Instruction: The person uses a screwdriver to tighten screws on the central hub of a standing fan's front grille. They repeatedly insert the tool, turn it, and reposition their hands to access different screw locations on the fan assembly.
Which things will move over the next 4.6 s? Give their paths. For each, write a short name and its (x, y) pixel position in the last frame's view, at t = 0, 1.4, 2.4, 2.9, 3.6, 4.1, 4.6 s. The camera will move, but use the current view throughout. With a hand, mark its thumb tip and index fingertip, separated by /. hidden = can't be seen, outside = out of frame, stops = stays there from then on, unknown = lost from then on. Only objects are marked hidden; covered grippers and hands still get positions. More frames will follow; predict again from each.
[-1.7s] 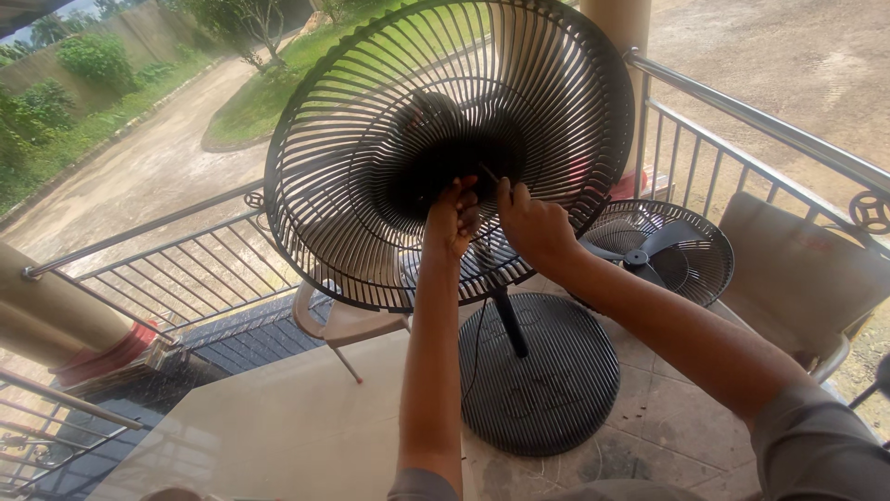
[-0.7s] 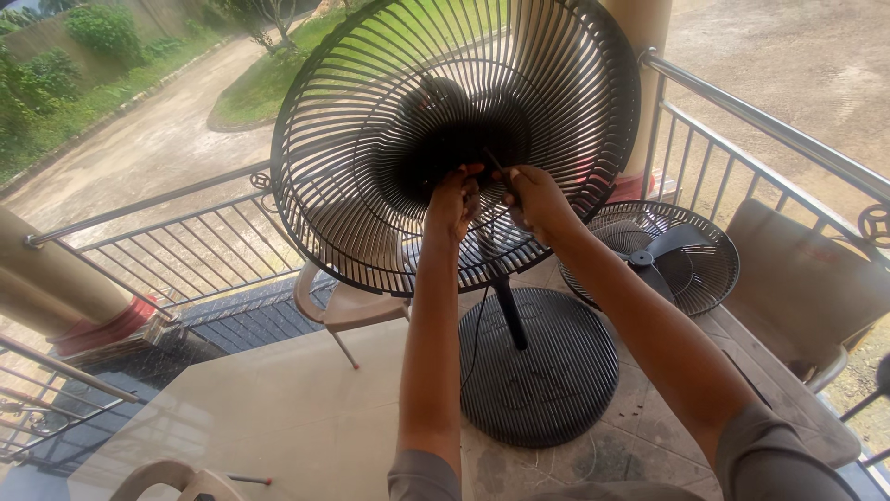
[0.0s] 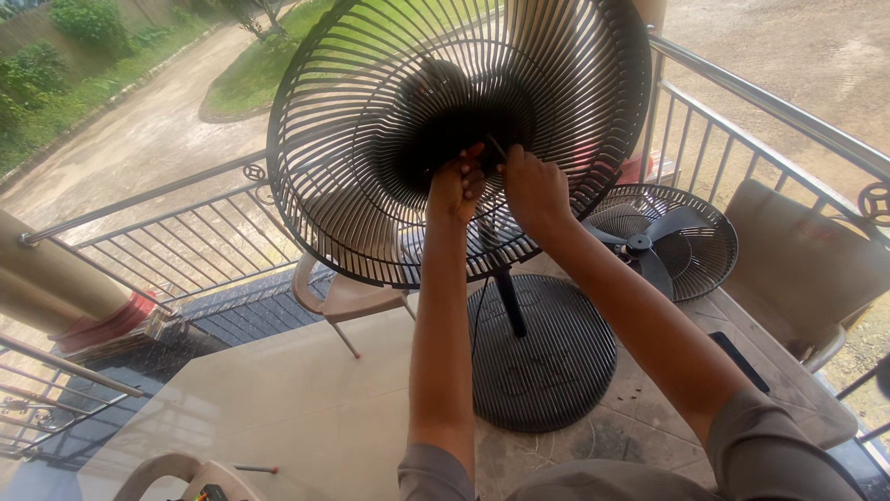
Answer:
black-handled screwdriver: (506, 159) (507, 153) (506, 204) (487, 239) (521, 185) (515, 169) (517, 164)
left hand: (465, 156)/(478, 147) (468, 149)/(486, 147) (459, 146)/(479, 143) (446, 145)/(470, 143) (459, 145)/(476, 146) (470, 145)/(488, 143) (477, 137)/(492, 149)
right hand: (502, 168)/(519, 170) (507, 154)/(511, 166) (496, 208)/(494, 189) (488, 230)/(484, 227) (519, 200)/(521, 167) (517, 187)/(517, 154) (519, 181)/(519, 151)

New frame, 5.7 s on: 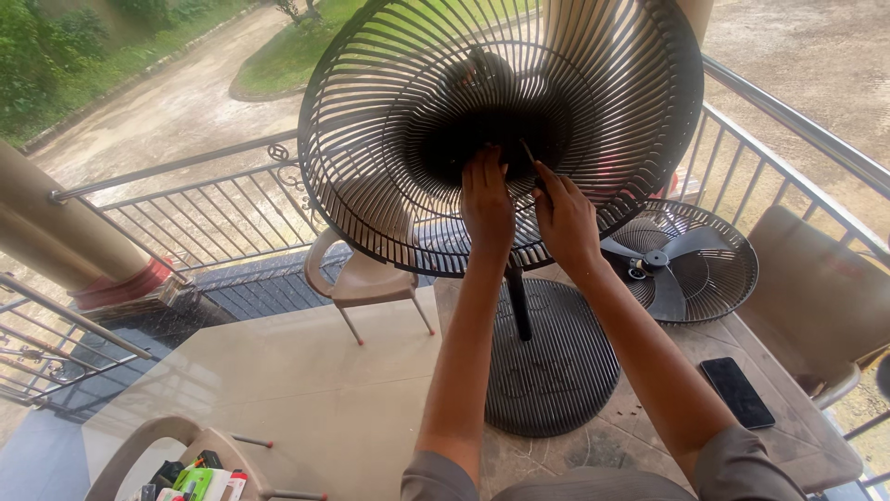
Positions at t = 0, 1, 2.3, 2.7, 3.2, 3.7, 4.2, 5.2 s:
left hand: (504, 165)/(493, 148) (511, 176)/(504, 176) (511, 177)/(506, 182) (509, 175)/(506, 183) (507, 176)/(506, 183) (506, 174)/(506, 179) stops
right hand: (538, 189)/(542, 162) (544, 194)/(542, 160) (536, 186)/(536, 152) (539, 161)/(536, 142) (550, 166)/(535, 153) (541, 175)/(530, 159) (538, 178)/(551, 170) (540, 155)/(526, 158)

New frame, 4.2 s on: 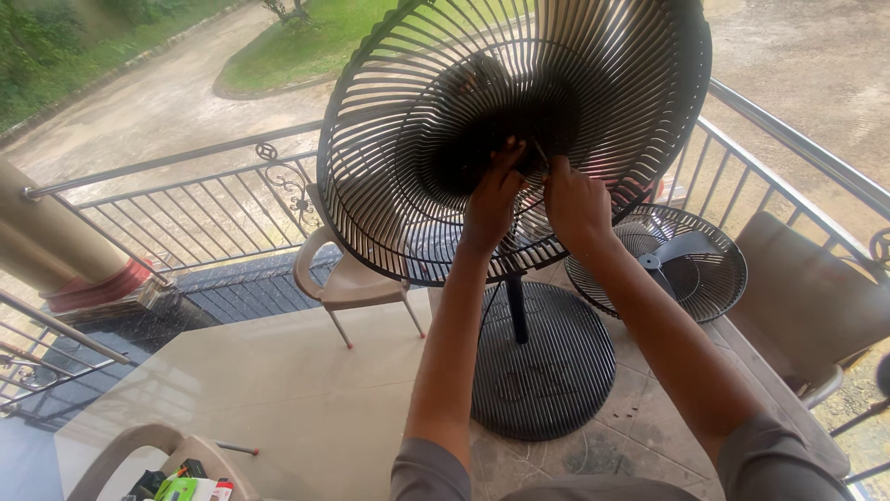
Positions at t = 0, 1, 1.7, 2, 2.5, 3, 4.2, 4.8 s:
black-handled screwdriver: (549, 168) (548, 163) (540, 173) (563, 184) (567, 376) (571, 357) (561, 164) (557, 163)
left hand: (525, 181)/(521, 177) (522, 179)/(522, 180) (521, 178)/(519, 182) (526, 184)/(519, 183) (440, 296)/(427, 277) (430, 305)/(415, 290) outside outside
right hand: (550, 181)/(562, 173) (552, 158)/(538, 161) (551, 171)/(532, 153) (577, 185)/(549, 172) (566, 373)/(562, 363) (576, 359)/(564, 345) (559, 187)/(558, 156) (560, 186)/(556, 158)

